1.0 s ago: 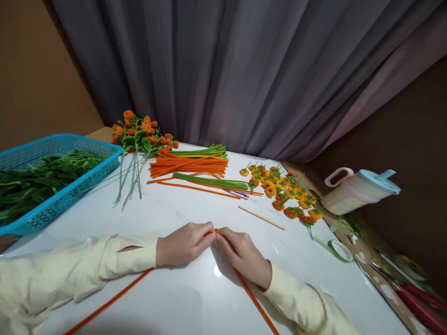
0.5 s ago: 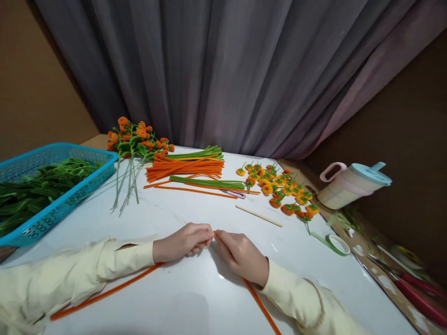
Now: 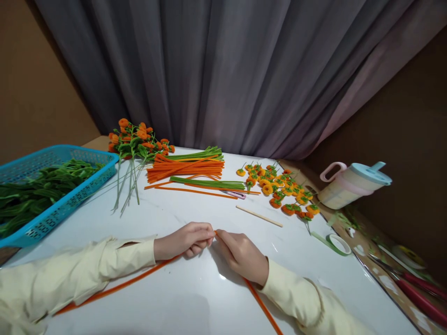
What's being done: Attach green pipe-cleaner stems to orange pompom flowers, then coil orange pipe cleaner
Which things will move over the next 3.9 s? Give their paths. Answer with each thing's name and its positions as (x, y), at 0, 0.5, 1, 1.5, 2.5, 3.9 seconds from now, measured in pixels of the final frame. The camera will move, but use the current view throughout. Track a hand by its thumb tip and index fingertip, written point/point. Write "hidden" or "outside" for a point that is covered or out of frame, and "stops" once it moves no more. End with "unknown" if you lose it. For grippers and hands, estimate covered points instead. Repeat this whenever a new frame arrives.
long orange pipe cleaner: (214, 234) (216, 232) (216, 234) (215, 233) (215, 226) (215, 220)
left hand: (218, 231)/(206, 242) (216, 233)/(210, 243) (218, 232)/(211, 245) (216, 227)/(210, 241) (211, 230)/(207, 240) (209, 227)/(206, 233)
right hand: (221, 240)/(216, 246) (222, 240)/(216, 244) (221, 241)/(217, 248) (218, 236)/(213, 245) (219, 221)/(217, 238) (217, 223)/(220, 234)

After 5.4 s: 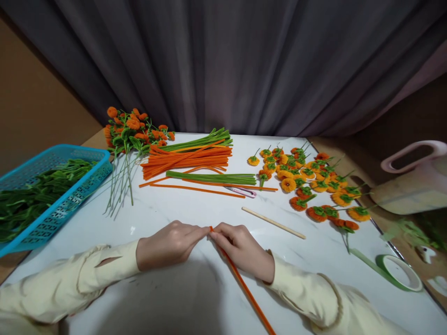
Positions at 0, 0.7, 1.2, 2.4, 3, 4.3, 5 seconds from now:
long orange pipe cleaner: (211, 229) (208, 238) (208, 231) (210, 240) (211, 247) (215, 246) (218, 249)
left hand: (198, 236)/(211, 232) (200, 240)/(207, 246) (205, 235)/(207, 239) (206, 241)/(209, 243) (207, 247)/(204, 252) (211, 250)/(217, 252) (212, 254)/(214, 252)
right hand: (211, 233)/(217, 246) (217, 244)/(209, 241) (216, 240)/(207, 231) (218, 244)/(212, 244) (212, 249)/(213, 248) (217, 251)/(224, 258) (222, 254)/(227, 261)

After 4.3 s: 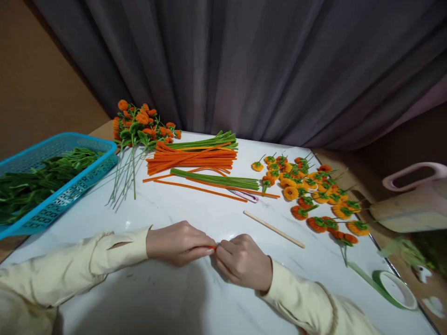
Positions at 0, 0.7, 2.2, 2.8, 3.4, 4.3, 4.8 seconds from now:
long orange pipe cleaner: (214, 248) (216, 251) (208, 280) (209, 285) (206, 287) (204, 291) (203, 279)
left hand: (209, 251)/(215, 254) (210, 255)/(212, 254) (205, 279)/(203, 301) (203, 284)/(199, 305) (202, 289)/(198, 309) (201, 298)/(195, 314) (210, 269)/(200, 296)
right hand: (215, 253)/(221, 261) (220, 257)/(224, 264) (216, 287)/(211, 288) (212, 285)/(206, 299) (209, 289)/(209, 301) (207, 294)/(205, 306) (208, 298)/(206, 309)

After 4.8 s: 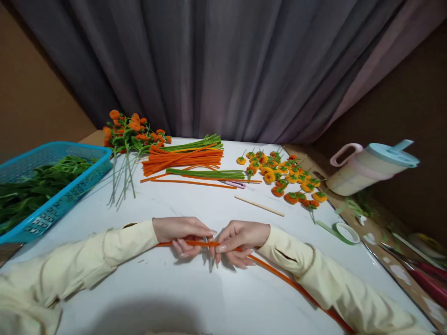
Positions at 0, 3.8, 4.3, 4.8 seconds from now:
long orange pipe cleaner: (212, 244) (221, 259) (218, 260) (216, 265)
left hand: (216, 235)/(211, 258) (204, 271)/(202, 267) (189, 256)/(196, 259) (193, 261)/(189, 266)
right hand: (219, 252)/(218, 265) (246, 266)/(229, 259) (248, 272)/(228, 264) (242, 279)/(229, 263)

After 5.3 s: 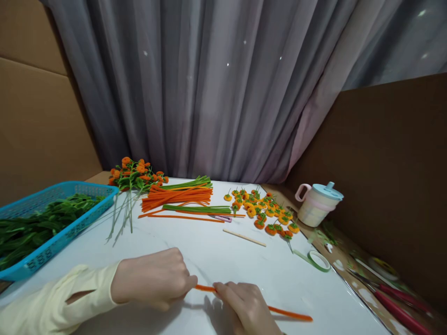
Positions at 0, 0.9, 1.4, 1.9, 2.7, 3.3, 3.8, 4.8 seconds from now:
long orange pipe cleaner: (204, 288) (207, 273) (173, 216) (185, 222) (182, 220) (180, 216) (179, 214) (177, 213)
wooden stick: (244, 237) (244, 237) (244, 237) (244, 237) (241, 248) (223, 265) (222, 264) (220, 267)
left hand: (178, 289)/(178, 293) (189, 271)/(186, 278) (187, 199)/(183, 206) (174, 196)/(177, 203) (206, 269)/(200, 262) (207, 263)/(200, 267) (209, 267)/(211, 260) (207, 282)/(215, 263)
right hand: (231, 297)/(213, 289) (238, 283)/(232, 261) unknown

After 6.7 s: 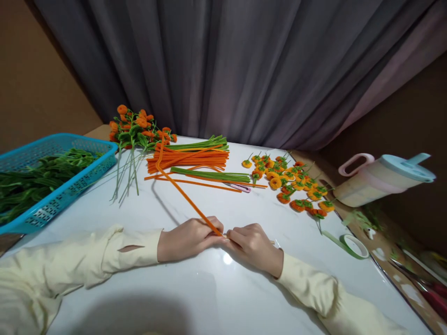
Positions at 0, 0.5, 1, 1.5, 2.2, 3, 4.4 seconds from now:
long orange pipe cleaner: (175, 184) (86, 319) (101, 321) (102, 316) (201, 145) (212, 172) (208, 157)
wooden stick: (246, 242) (235, 240) (232, 243) (227, 244) (250, 240) (247, 235) (250, 195)
left hand: (226, 240)/(223, 240) (216, 240)/(217, 242) (216, 243)/(218, 244) (214, 243)/(214, 247) (223, 228)/(211, 236) (226, 220)/(218, 236) (220, 190)/(212, 208)
right hand: (224, 238)/(233, 245) (223, 247)/(221, 224) (225, 250)/(218, 231) (225, 252)/(218, 232) (235, 239)/(221, 227) (236, 234)/(224, 228) (248, 241)/(234, 229)

